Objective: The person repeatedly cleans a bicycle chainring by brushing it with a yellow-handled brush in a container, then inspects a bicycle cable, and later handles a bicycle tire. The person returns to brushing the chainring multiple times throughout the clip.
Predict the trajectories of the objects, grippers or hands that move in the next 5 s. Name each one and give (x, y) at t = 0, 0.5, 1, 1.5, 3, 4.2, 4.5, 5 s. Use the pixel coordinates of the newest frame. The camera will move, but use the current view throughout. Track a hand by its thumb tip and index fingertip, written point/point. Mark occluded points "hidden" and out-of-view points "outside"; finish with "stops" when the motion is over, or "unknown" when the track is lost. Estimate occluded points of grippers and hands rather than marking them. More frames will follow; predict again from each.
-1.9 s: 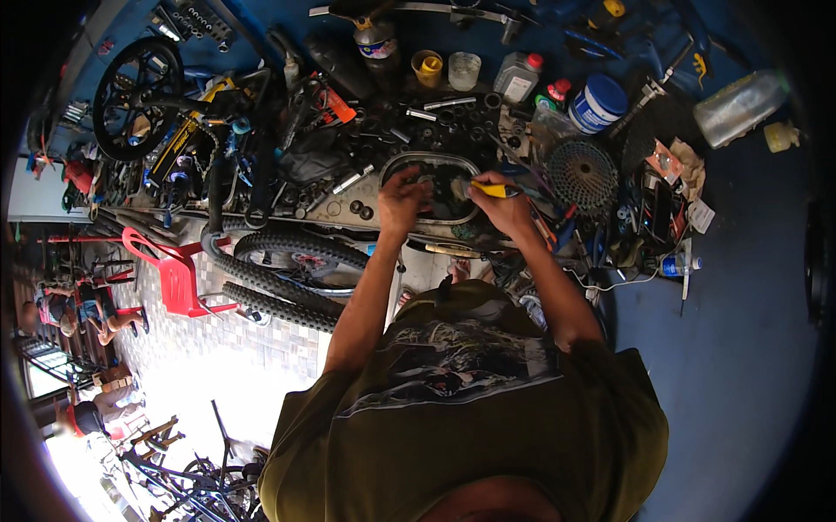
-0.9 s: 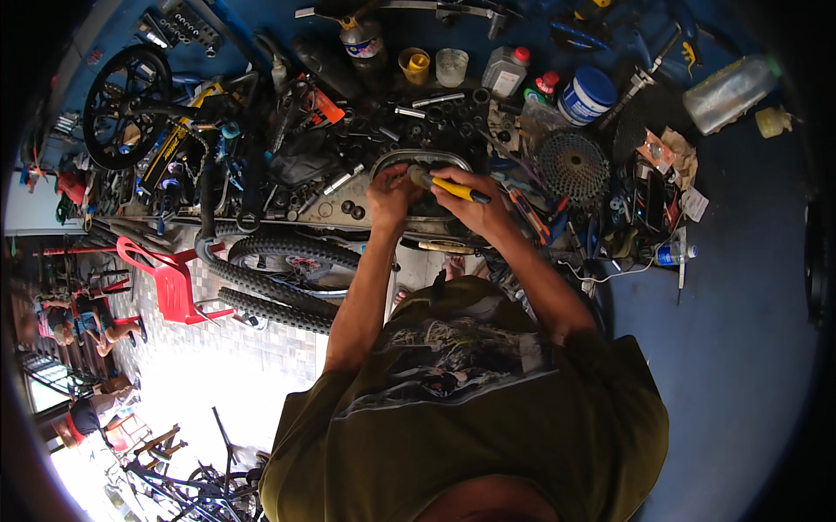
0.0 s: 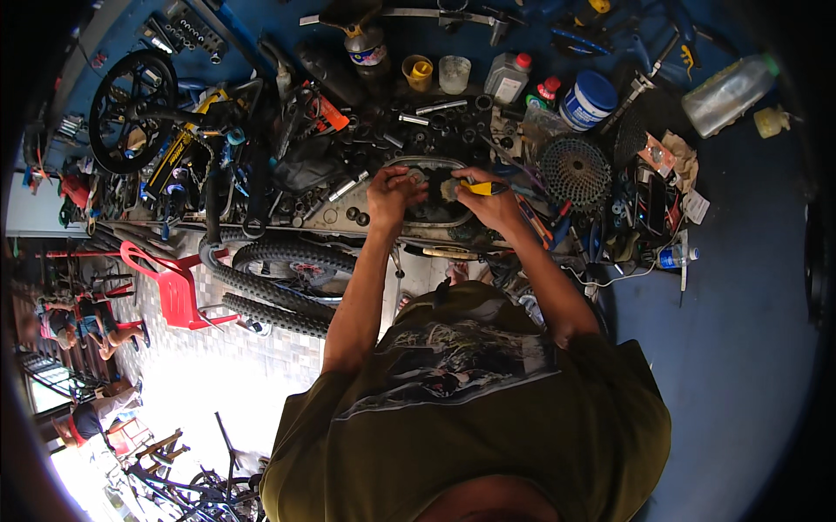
yellow-handled brush: (475, 189) (474, 197) (462, 174) (466, 187) (466, 204) stops
small metal bearing ring: (417, 177) (419, 173) (413, 174) (417, 177) hidden (350, 451) stops
air blow gun with hose: (397, 261) (397, 261) (397, 261) (397, 261) (391, 261) (366, 454) (356, 457) (357, 456)
left hand: (414, 180)/(407, 169) (421, 183)/(412, 163) (411, 181)/(405, 166) (414, 180)/(408, 170) (300, 276)/(299, 275) (348, 455)/(347, 451) (353, 454)/(351, 451) (353, 448)/(351, 446)
right hand: (456, 189)/(460, 178) (463, 202)/(472, 191) (444, 180)/(452, 171) (451, 190)/(459, 180) (396, 274)/(389, 254) (369, 460)/(364, 446) (361, 465)/(359, 453) (357, 462)/(354, 449)

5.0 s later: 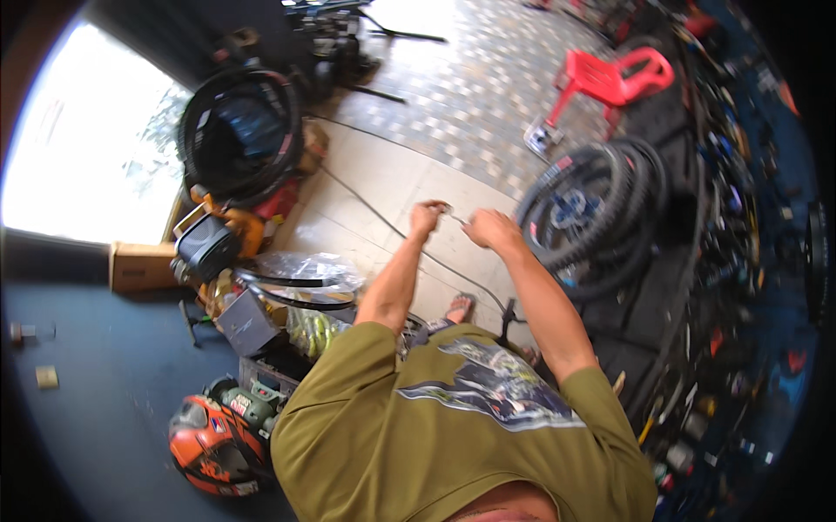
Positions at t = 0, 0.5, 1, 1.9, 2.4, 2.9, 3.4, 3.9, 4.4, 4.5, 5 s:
small metal bearing ring: (445, 209) (437, 200) (433, 197) (429, 200) (434, 202) (439, 199) (445, 195) (453, 191) (467, 196) (472, 197) (514, 223)
air blow gun with hose: (464, 223) (460, 224) (459, 208) (457, 216) (458, 211) (466, 215) (487, 221) (477, 213) (491, 220) (496, 223) (592, 294)
left hand: (444, 207)/(447, 205) (437, 200)/(436, 196) (433, 196)/(434, 195) (426, 200)/(428, 199) (430, 202)/(433, 199) (434, 200)/(437, 197) (444, 200)/(446, 203) (450, 192)/(449, 189) (463, 195)/(461, 195) (470, 195)/(468, 196) (515, 222)/(513, 218)
right hand: (467, 226)/(478, 227) (464, 224)/(473, 221) (462, 213)/(469, 211) (459, 219)/(467, 218) (459, 215)/(468, 215) (467, 220)/(476, 218) (485, 226)/(494, 223) (474, 225)/(486, 225) (490, 228)/(501, 228) (496, 231)/(508, 232) (583, 308)/(590, 303)

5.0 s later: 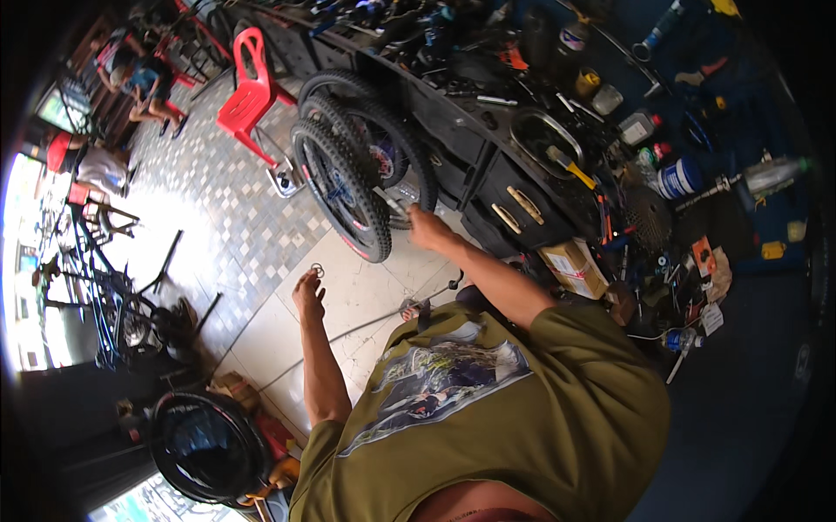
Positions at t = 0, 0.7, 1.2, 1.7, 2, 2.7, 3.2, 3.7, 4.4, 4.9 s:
air blow gun with hose: (400, 213) (472, 180) hidden hidden hidden (476, 189) stops
silver metal hub axle: (496, 100) (496, 100) (496, 100) (496, 100) (496, 100) (496, 100) (500, 104) (533, 123) (542, 140) (540, 134)
left hand: (314, 271)/(313, 269) (492, 124)/(488, 121) (576, 128)/(576, 126) (603, 154)/(601, 153) (605, 134)/(604, 131) (471, 93)/(472, 89) (483, 110)/(490, 98) (521, 126)/(524, 120) (532, 142)/(539, 137) (532, 138)/(535, 135)
right hand: (412, 225)/(412, 214) (470, 175)/(477, 177) (559, 203)/(550, 203) (579, 205)/(572, 201) (582, 205)/(576, 198) (577, 159)/(574, 157) (575, 189)/(581, 172) (580, 157)/(588, 155) (563, 146)/(566, 148) (562, 149)/(566, 148)

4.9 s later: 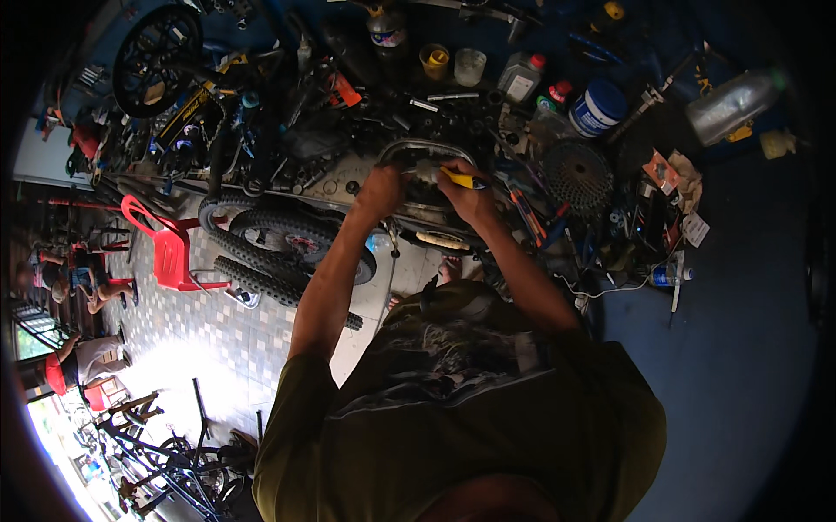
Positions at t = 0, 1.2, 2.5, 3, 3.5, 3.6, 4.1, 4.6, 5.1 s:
yellow-handled brush: (456, 177) (467, 164) (458, 193) (454, 170) (463, 188) (469, 184) (478, 179) (463, 178) (468, 182)
silver metal hub axle: (409, 174) (412, 177) (404, 172) (406, 169) (399, 151) (408, 151) (407, 155) (405, 154) (395, 157)
left hand: (405, 179)/(408, 170) (406, 178)/(402, 179) (400, 179)/(400, 163) (402, 176)/(403, 164) (397, 161)/(396, 148) (401, 163)/(401, 149) (408, 154)/(405, 152) (413, 158)/(414, 147) (396, 154)/(399, 146)
right hand: (441, 175)/(446, 167) (441, 160)/(444, 172) (446, 192)/(453, 181) (437, 157)/(434, 167) (445, 176)/(443, 178) (452, 176)/(450, 173) (461, 173)/(466, 173) (452, 159)/(447, 165) (450, 174)/(451, 177)

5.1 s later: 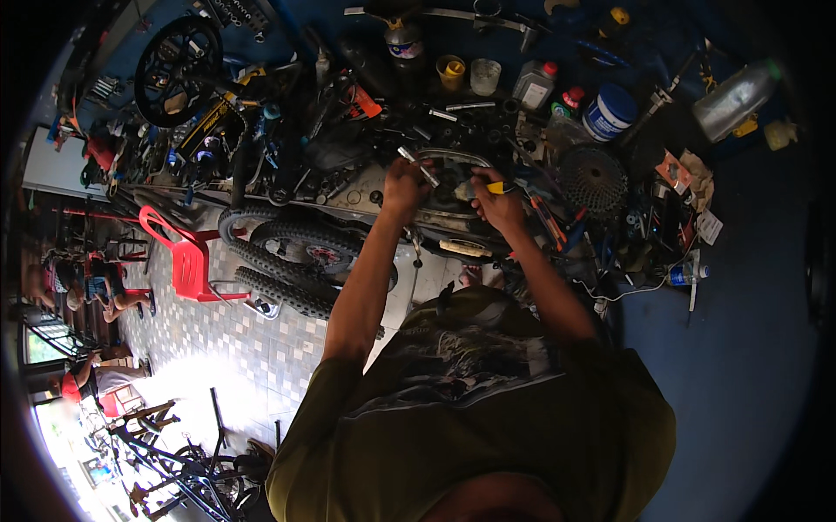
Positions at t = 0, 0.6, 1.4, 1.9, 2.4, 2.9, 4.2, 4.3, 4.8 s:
silver metal hub axle: (418, 166) (432, 170) (434, 168) (428, 163) (430, 171) (434, 164) (437, 167) (438, 165) (435, 160)
left hand: (419, 163)/(420, 156) (443, 169)/(435, 167) (435, 167)/(429, 160) (438, 167)/(430, 164) (431, 170)/(432, 169) (440, 170)/(435, 164) (439, 164)/(445, 162) (441, 165)/(445, 158) (441, 170)/(438, 161)
right hand: (471, 181)/(473, 185) (463, 185)/(469, 185) (476, 179)/(480, 184) (462, 185)/(468, 188) (465, 190)/(472, 191) (463, 185)/(469, 189) (477, 179)/(481, 183) (489, 170)/(485, 179) (476, 192)/(484, 190)

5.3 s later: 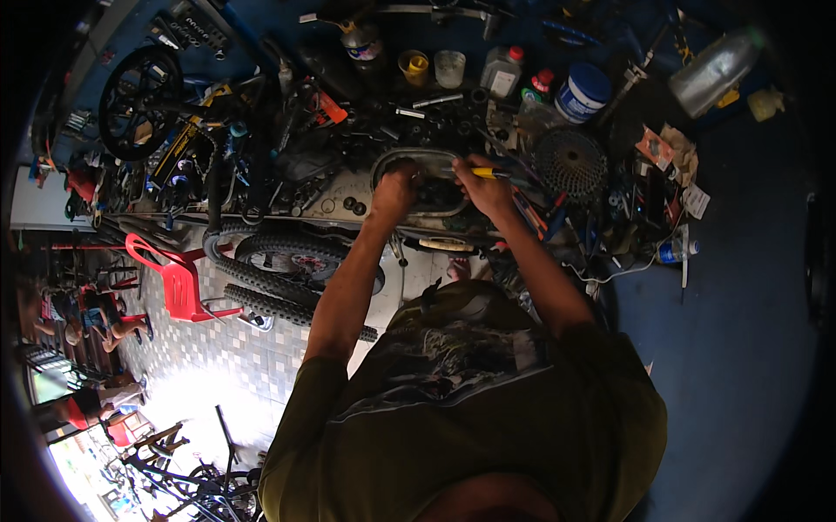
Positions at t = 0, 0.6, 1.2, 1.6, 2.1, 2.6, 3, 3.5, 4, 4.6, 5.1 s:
yellow-handled brush: (478, 171) (467, 172) (473, 165) (455, 167) (463, 160) (468, 161) (467, 163) (462, 176) (464, 161) (462, 175) (468, 177)
silver metal hub axle: (415, 175) (418, 182) (421, 189) (425, 193) (426, 201) (427, 206) (426, 208) (413, 166) (430, 191) (419, 187) (401, 148)
left hand: (417, 182)/(419, 167) (419, 183)/(421, 173) (405, 194)/(418, 176) (411, 194)/(421, 185) (410, 200)/(419, 192) (412, 204)/(422, 195) (414, 202)/(422, 190) (415, 175)/(413, 160) (420, 177)/(417, 169) (410, 182)/(404, 164) (406, 163)/(395, 142)
right hand: (452, 166)/(456, 178) (447, 169)/(457, 172) (450, 166)/(456, 171) (438, 159)/(443, 172) (447, 150)/(450, 163) (445, 159)/(452, 171) (447, 156)/(452, 168) (449, 177)/(448, 173) (447, 148)/(445, 162) (439, 169)/(449, 172) (488, 184)/(486, 171)

